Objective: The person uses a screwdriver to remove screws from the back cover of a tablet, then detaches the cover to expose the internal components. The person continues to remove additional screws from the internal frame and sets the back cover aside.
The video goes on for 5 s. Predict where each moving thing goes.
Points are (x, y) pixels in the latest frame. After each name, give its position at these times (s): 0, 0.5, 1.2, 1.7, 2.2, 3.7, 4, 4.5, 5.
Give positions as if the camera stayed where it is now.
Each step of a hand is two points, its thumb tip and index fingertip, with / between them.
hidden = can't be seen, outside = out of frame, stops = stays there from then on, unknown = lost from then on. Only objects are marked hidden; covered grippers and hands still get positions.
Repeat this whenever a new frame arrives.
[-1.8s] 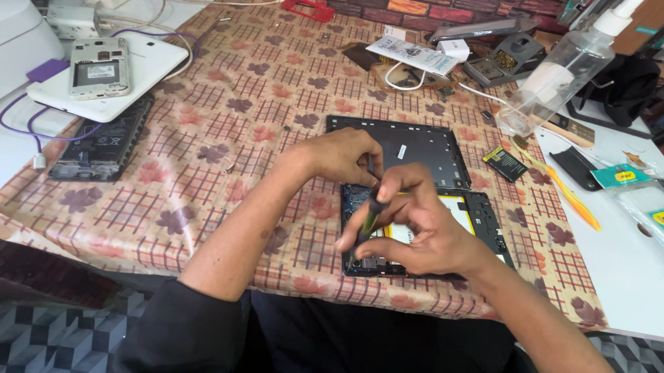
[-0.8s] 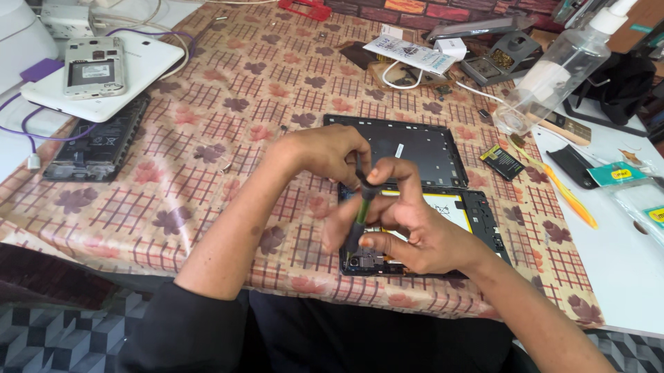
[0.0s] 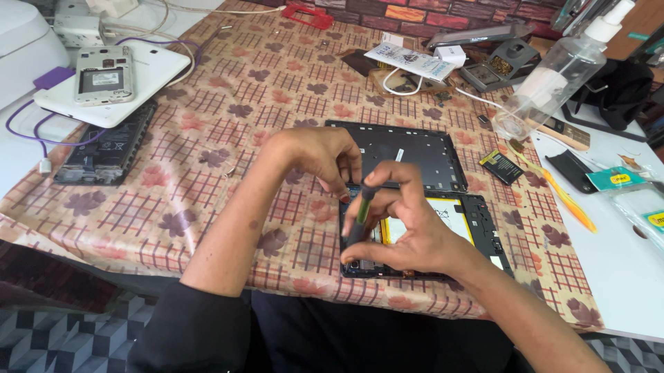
black and green precision screwdriver: (361, 219) (442, 126) (424, 128) (421, 129) (427, 125) (372, 184) (377, 179) (397, 158) (401, 154)
left hand: (340, 199)/(353, 182) (338, 195)/(354, 183) (336, 201)/(347, 183) (355, 156)/(367, 149) (370, 148)/(379, 141) (367, 156)/(374, 145) (357, 173)/(366, 170) (355, 224)/(368, 220) (358, 222)/(363, 217)
right hand: (350, 253)/(370, 181) (433, 138)/(475, 88) (409, 139)/(453, 104) (408, 140)/(453, 105) (420, 133)/(469, 101) (374, 192)/(387, 136) (382, 192)/(394, 132) (395, 176)/(423, 113) (397, 173)/(427, 112)

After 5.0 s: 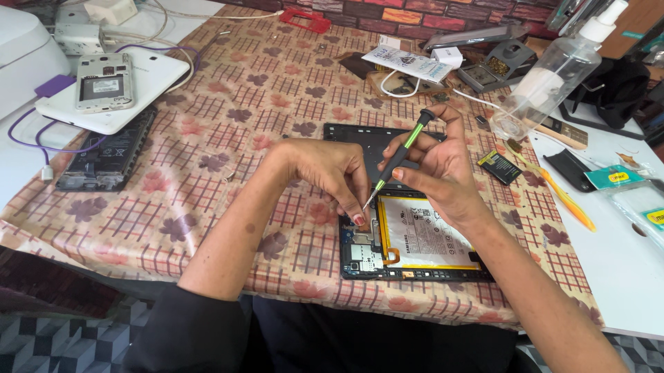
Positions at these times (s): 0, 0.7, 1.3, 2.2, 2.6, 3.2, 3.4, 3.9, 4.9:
black and green precision screwdriver: (399, 155) (401, 156) (402, 154) (383, 184) (376, 187) (372, 201) (372, 200) stops
left hand: (357, 224)/(363, 219) (357, 222)/(362, 216) (357, 223)/(364, 217) (343, 225)/(353, 216) (345, 225)/(344, 207) (342, 222)/(353, 212) (339, 214)/(346, 209) (348, 206)/(357, 200) (364, 134)/(351, 130)
right hand: (395, 174)/(424, 114) (396, 175)/(428, 109) (396, 174)/(430, 110) (377, 205)/(402, 142) (370, 209)/(392, 147) (366, 224)/(386, 173) (367, 216)/(389, 171) stops

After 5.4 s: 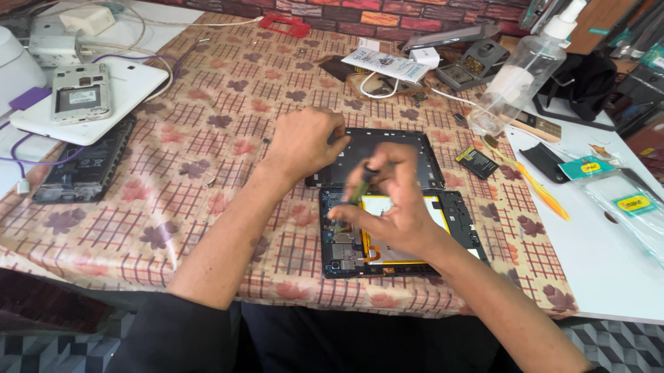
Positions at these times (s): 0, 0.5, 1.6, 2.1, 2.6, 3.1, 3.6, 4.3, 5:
black and green precision screwdriver: (356, 196) (340, 207) (479, 222) (466, 250) (427, 195) (470, 235) (460, 228) (500, 168) (472, 124)
opened tablet with exposed battery: (399, 232) (399, 232) (400, 231) (384, 229) (327, 221) (327, 221) (327, 223) (331, 231) (332, 229)
black tablet back cover: (373, 152) (373, 152) (373, 152) (373, 152) (371, 151) (396, 164) (405, 167) (454, 213) (454, 213)
left hand: (347, 143)/(334, 137) (345, 145)/(333, 140) (338, 148)/(328, 144) (332, 140)/(323, 137) (324, 123)/(316, 123) (333, 128)/(324, 127) (331, 211)/(327, 156) (346, 216)/(345, 178) (358, 211)/(372, 179)
right hand: (337, 210)/(371, 163) (334, 229)/(348, 188) (447, 263)/(453, 193) (430, 277)/(447, 197) (401, 200)/(404, 175) (455, 239)/(467, 236) (458, 237)/(457, 210) (512, 201)/(483, 143) (448, 137)/(492, 93)

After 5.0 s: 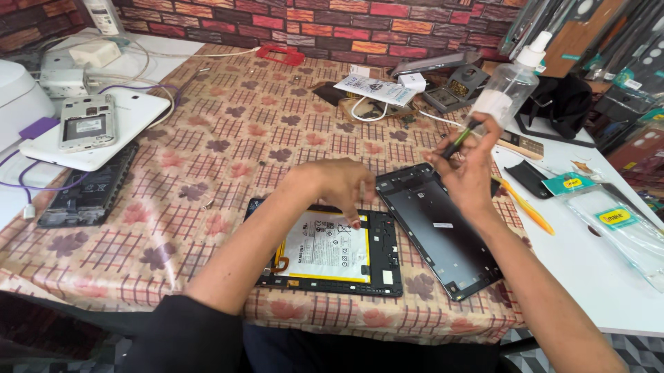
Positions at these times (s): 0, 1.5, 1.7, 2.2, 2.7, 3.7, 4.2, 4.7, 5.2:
black and green precision screwdriver: (454, 145) (439, 153) (438, 154) (432, 160) (410, 174) stops
left hand: (350, 228)/(364, 198) (373, 222)/(379, 212) (371, 221)/(381, 213) (369, 205)/(376, 206) (368, 206)/(378, 203) (370, 216)/(372, 209) (371, 218)/(371, 209) stops
right hand: (433, 156)/(471, 116) (430, 168)/(462, 119) (431, 167)/(464, 119) (431, 174)/(460, 124) (407, 189)/(434, 141) stops

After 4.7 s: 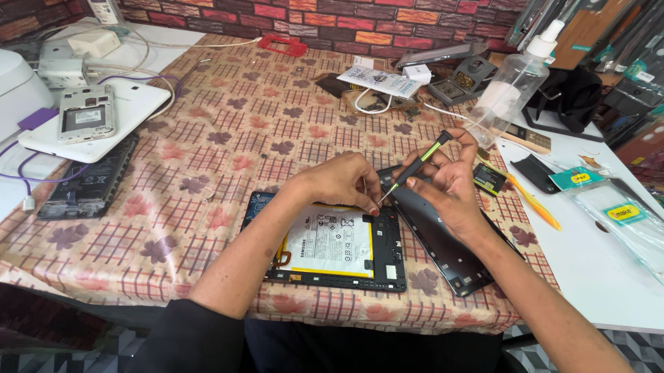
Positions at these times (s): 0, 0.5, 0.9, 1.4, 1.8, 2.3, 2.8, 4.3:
black and green precision screwdriver: (415, 165) (416, 164) (416, 164) (413, 167) (412, 167) (411, 168) (411, 167) (403, 172)
right hand: (410, 182)/(443, 133) (411, 182)/(444, 131) (411, 181)/(444, 132) (407, 182)/(440, 134) (406, 182)/(437, 135) (403, 182)/(437, 136) (402, 184)/(436, 137) (408, 168)/(422, 138)

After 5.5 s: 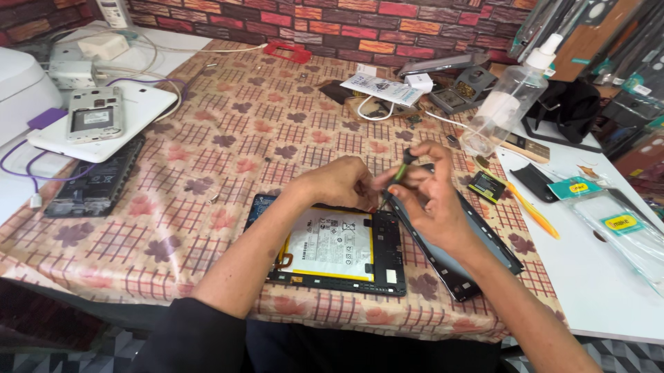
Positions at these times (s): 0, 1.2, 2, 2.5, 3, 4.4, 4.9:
black and green precision screwdriver: (396, 177) (403, 177) (446, 168) (444, 164) (408, 193) (405, 194) (411, 188)
left hand: (366, 209)/(371, 203) (369, 210)/(375, 205) (375, 211)/(374, 204) (374, 216)/(378, 208) (375, 238)/(390, 226) stops
right hand: (392, 186)/(415, 155) (398, 191)/(427, 149) (442, 183)/(465, 133) (437, 178)/(466, 131) (406, 204)/(424, 152) (403, 208)/(418, 155) (411, 202)/(429, 146)

